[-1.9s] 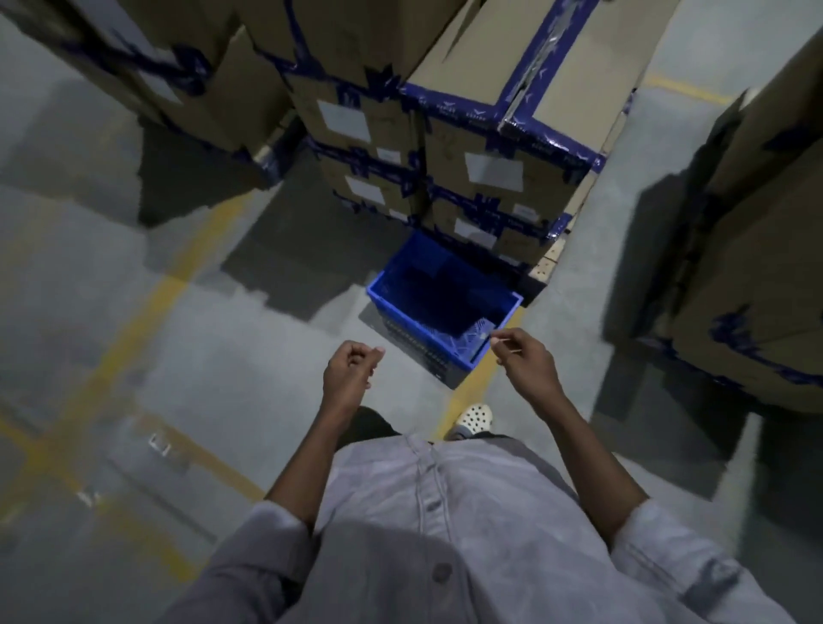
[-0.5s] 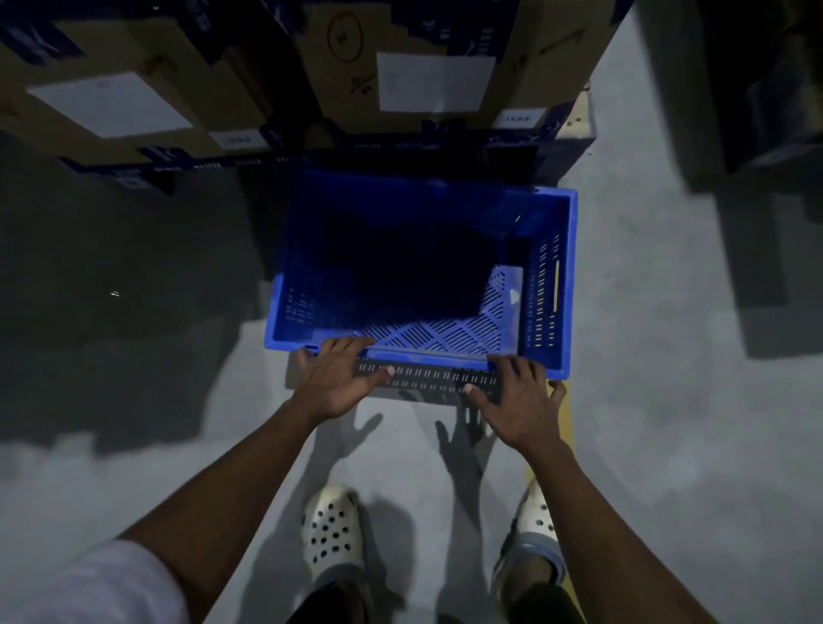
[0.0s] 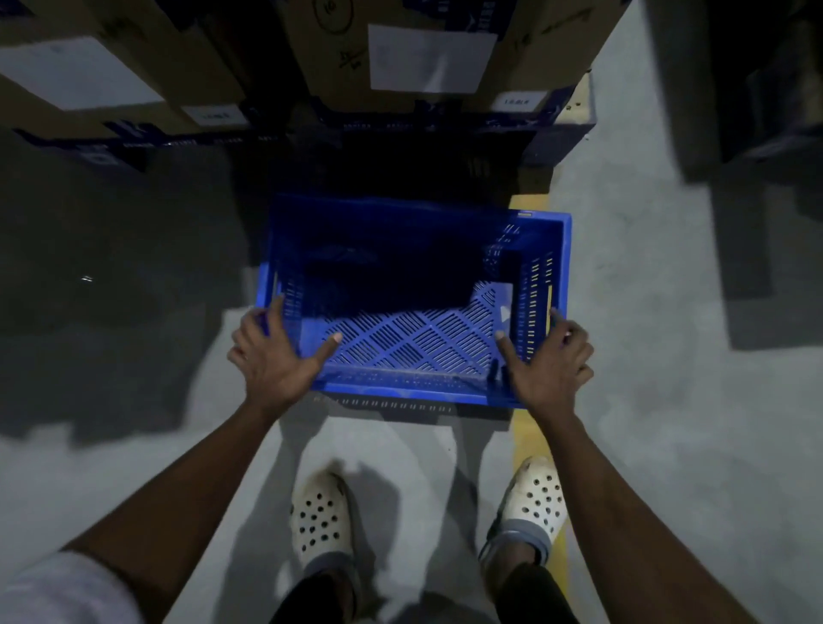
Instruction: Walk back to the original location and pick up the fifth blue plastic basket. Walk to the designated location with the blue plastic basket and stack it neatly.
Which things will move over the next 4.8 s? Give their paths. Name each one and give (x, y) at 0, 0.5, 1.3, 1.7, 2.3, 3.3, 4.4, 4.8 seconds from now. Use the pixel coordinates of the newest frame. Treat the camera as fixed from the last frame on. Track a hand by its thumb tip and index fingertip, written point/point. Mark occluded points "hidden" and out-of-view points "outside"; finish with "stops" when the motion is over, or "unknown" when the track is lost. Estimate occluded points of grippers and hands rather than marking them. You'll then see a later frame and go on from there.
blue plastic basket: (414, 306) (418, 317) outside hidden hidden hidden hidden hidden
left hand: (339, 330)/(281, 297) (315, 280)/(277, 293) outside unknown
right hand: (502, 330)/(554, 314) (538, 291)/(569, 310) outside unknown

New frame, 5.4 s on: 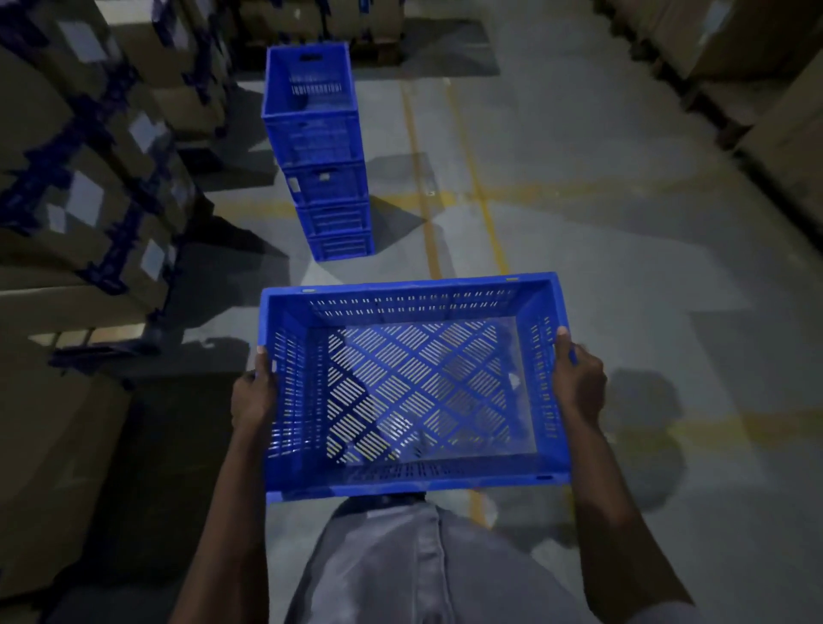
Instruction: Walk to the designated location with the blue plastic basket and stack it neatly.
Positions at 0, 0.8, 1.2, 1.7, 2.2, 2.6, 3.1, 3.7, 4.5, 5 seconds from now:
blue plastic basket: (417, 389) (418, 149) (410, 76) (362, 36) (330, 37) (314, 27) (298, 38) (291, 56) (285, 64) (293, 58)
left hand: (258, 337)/(277, 379) (313, 124)/(326, 163) (298, 62)/(310, 119) (267, 42)/(289, 74) (265, 47)/(285, 98) (275, 39)/(298, 86) (258, 54)/(283, 74) (264, 74)/(287, 85) (247, 74)/(272, 118) (241, 76)/(269, 90)
right hand: (566, 323)/(555, 352) (509, 84)/(507, 119) outside/(476, 22) outside outside outside outside (248, 1)/(253, 17) (250, 4)/(257, 19) (272, 6)/(277, 22)

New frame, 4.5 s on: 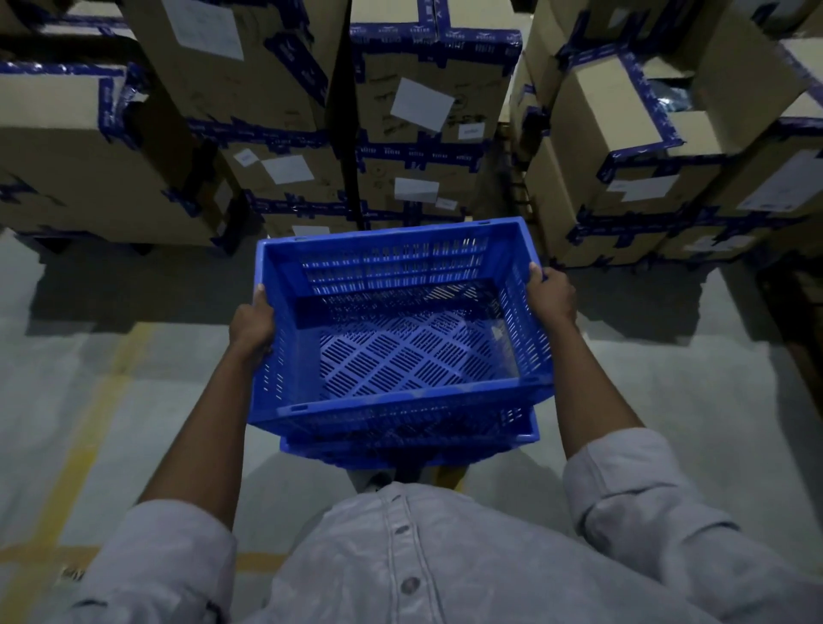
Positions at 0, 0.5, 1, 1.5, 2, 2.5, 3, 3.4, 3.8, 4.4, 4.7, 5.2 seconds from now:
blue plastic basket: (399, 329) (403, 342) (407, 356) (409, 355) (408, 354) (406, 353) (407, 353) (410, 366) (407, 352) stops
left hand: (260, 277)/(268, 320) (264, 270)/(264, 310) (270, 293)/(275, 335) (269, 292)/(271, 334) (269, 292)/(271, 332) (259, 321)/(258, 340) (279, 357)/(260, 327) (289, 390)/(255, 344) (294, 378)/(259, 329) (299, 347)/(263, 303) (317, 347)/(289, 293) (312, 337)/(282, 298)
right hand: (535, 261)/(536, 277) (544, 295)/(545, 309) (549, 289)/(550, 306) (551, 293)/(553, 312) (550, 293)/(553, 309) (534, 323)/(566, 303) (545, 363)/(570, 311) (555, 379)/(583, 335) (556, 361)/(576, 327) (535, 328)/(568, 299) (524, 339)/(543, 283) (526, 325)/(556, 289)

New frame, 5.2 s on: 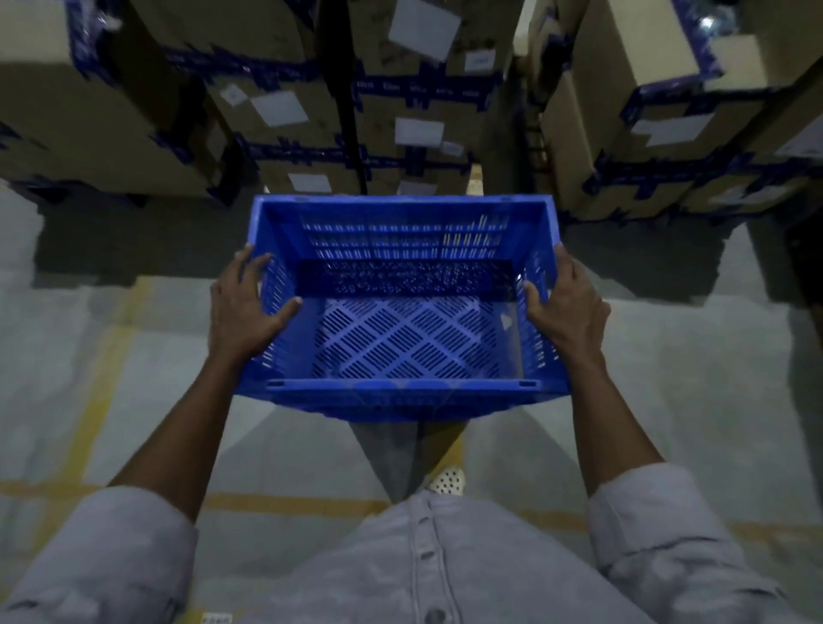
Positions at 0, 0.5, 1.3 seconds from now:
left hand: (299, 289)/(268, 247) (440, 351)/(409, 342) (369, 355)/(348, 327)
right hand: (528, 278)/(564, 240) (419, 210)/(418, 180) (459, 321)/(469, 309)

